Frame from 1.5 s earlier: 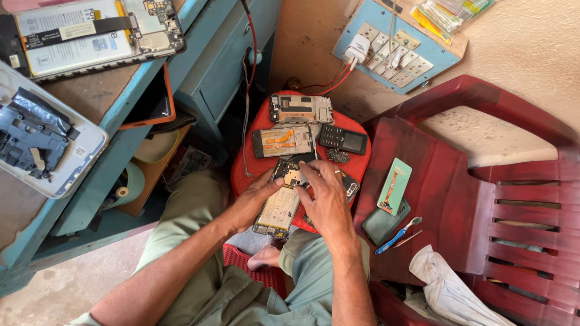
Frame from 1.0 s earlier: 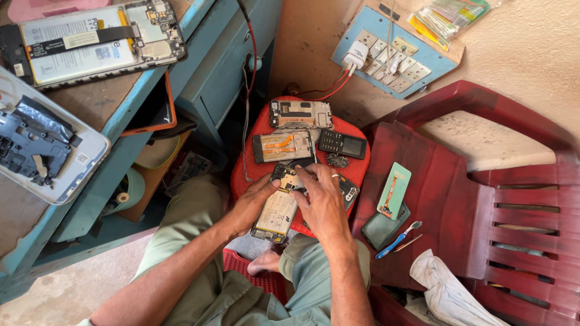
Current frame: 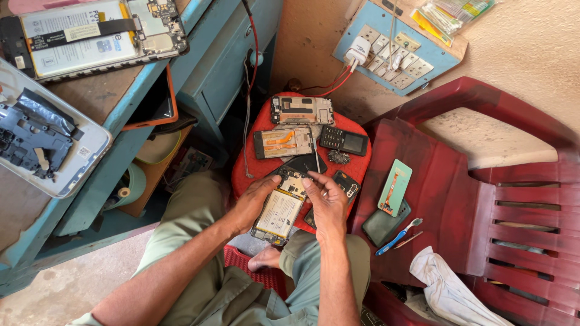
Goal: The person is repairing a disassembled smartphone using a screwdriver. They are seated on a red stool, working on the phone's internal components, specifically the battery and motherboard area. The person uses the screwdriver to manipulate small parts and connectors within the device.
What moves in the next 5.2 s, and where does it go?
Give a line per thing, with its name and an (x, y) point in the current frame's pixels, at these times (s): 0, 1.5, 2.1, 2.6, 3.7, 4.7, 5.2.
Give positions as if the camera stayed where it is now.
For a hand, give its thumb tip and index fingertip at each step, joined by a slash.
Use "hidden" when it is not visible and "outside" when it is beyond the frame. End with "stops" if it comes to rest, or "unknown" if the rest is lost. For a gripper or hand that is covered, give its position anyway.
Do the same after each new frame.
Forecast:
opened smartphone with exposed battery: (282, 206) (277, 209) (281, 214) (275, 215) (259, 193) stops
small precision screwdriver: hidden hidden hidden hidden (305, 194) (347, 115) (375, 122)
silver phone midframe with copper strip: (302, 110) (302, 110) (302, 110) (302, 110) (302, 110) (301, 110) (331, 68)
left hand: (276, 178)/(290, 182) (273, 180)/(282, 183) (288, 195)/(292, 189) (286, 197)/(291, 191) (266, 172)/(269, 169) (269, 171)/(274, 165) (269, 171)/(274, 166)
right hand: (305, 181)/(307, 173) (286, 198)/(301, 174) (306, 191)/(305, 188) (307, 193)/(302, 192) (296, 196)/(319, 186) (328, 116)/(335, 121) (367, 94)/(368, 96)

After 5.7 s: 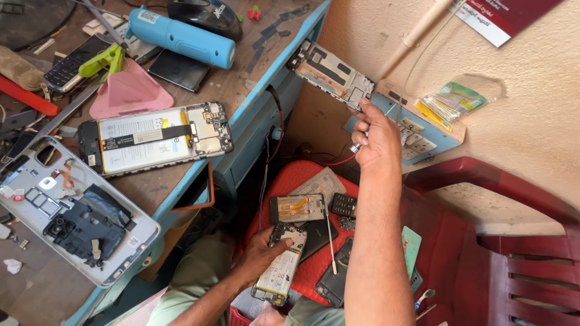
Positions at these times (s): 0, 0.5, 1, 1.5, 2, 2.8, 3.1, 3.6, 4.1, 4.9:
opened smartphone with exposed battery: (280, 264) (281, 262) (283, 259) (284, 262) (278, 256) (285, 262) (286, 265) (288, 266) (293, 272) (292, 281)
small precision screwdriver: (364, 136) (327, 95) (382, 260) (345, 271) (325, 249) (359, 291) (354, 286) (353, 283) (345, 278) (323, 276)
silver phone midframe with copper strip: (332, 75) (312, 51) hidden hidden hidden hidden hidden hidden hidden hidden
left hand: (290, 241)/(294, 237) (290, 240)/(295, 234) (291, 239)/(295, 232) (292, 241)/(294, 235) (285, 235)/(289, 229) (294, 243)/(296, 235) (296, 245)/(299, 237) (298, 246)/(301, 236) (301, 253)/(308, 248) (304, 258)/(309, 259)
right hand: (365, 101)/(365, 108) (323, 55)/(318, 66) (378, 246)/(376, 234) (338, 268)/(343, 268) (316, 249)/(321, 257) (354, 288)/(360, 281) (347, 282)/(354, 276) (347, 280)/(354, 274) (346, 281)/(347, 273) (322, 274)/(321, 268)

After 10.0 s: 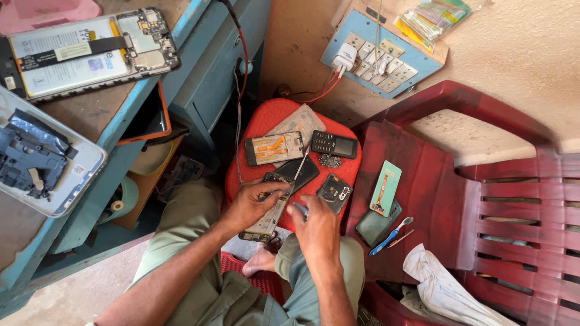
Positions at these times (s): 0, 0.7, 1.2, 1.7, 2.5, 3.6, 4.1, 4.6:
opened smartphone with exposed battery: (266, 207) (265, 208) (264, 207) (265, 207) (263, 207) (266, 208) (272, 215) (272, 218)
small precision screwdriver: (301, 209) (298, 209) (299, 208) (298, 205) (296, 204) (332, 217) (323, 211) (300, 209)
left hand: (279, 195)/(286, 185) (278, 194)/(284, 185) (277, 193)/(284, 183) (279, 193)/(284, 183) (278, 192)/(282, 183) (276, 190)/(282, 187) (284, 194)/(291, 190) (284, 197)/(291, 196)
right hand: (294, 204)/(303, 199) (292, 202)/(300, 204) (290, 204)/(302, 199) (291, 199)/(302, 198) (292, 200)/(300, 203) (326, 215)/(331, 208) (323, 211)/(323, 204) (302, 209)/(301, 205)

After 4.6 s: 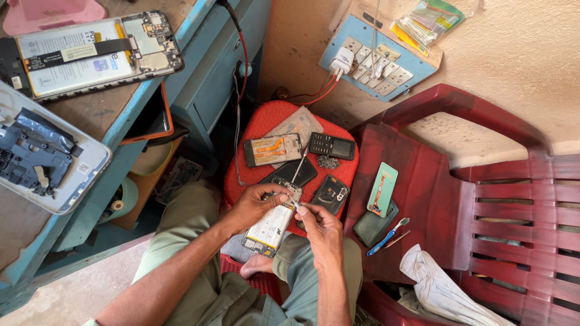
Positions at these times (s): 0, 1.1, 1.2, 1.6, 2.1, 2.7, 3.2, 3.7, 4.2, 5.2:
opened smartphone with exposed battery: (272, 217) (271, 217) (269, 217) (268, 217) (275, 217) (274, 229) (280, 225) (278, 193) (280, 194) (281, 200)
small precision screwdriver: (300, 209) (310, 216) (300, 215) (287, 215) (313, 214) (321, 203) (323, 208) (328, 205) (322, 207) (318, 211)
left hand: (285, 197)/(291, 196) (287, 200)/(281, 162) (284, 201)/(270, 158) (282, 201)/(269, 160) (280, 192)/(289, 189) (294, 218)/(297, 209) (303, 220)/(309, 191) (300, 214)/(301, 205) (298, 214)/(299, 204) (297, 219)/(301, 207)
right hand: (302, 209)/(301, 205) (302, 215)/(306, 205) (293, 214)/(298, 203) (279, 215)/(280, 203) (305, 214)/(310, 202) (313, 206)/(317, 197) (312, 214)/(311, 211) (317, 208)/(317, 207) (311, 211)/(311, 204) (305, 215)/(308, 211)

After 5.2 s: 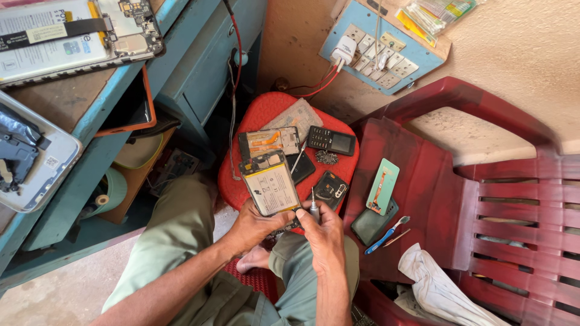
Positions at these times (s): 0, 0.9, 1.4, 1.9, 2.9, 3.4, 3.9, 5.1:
opened smartphone with exposed battery: (275, 196) (272, 191) (273, 195) (275, 198) (271, 195) (271, 193) (286, 192) (272, 198)
small precision screwdriver: (314, 207) (316, 211) (311, 215) (312, 210) (306, 212) (310, 211) (333, 197) (330, 199)
left hand: (290, 216)/(295, 203) (287, 215)/(291, 207) (289, 215)/(293, 207) (289, 217)/(293, 214) (285, 214)/(289, 207) (285, 217)/(288, 206) (266, 192)/(283, 181) (277, 191)/(287, 172)
right hand: (300, 211)/(302, 207) (300, 214)/(304, 206) (298, 210)/(303, 204) (298, 209)/(302, 213) (294, 214)/(294, 210) (295, 214)/(296, 212) (322, 203)/(323, 197) (329, 206)/(327, 206)

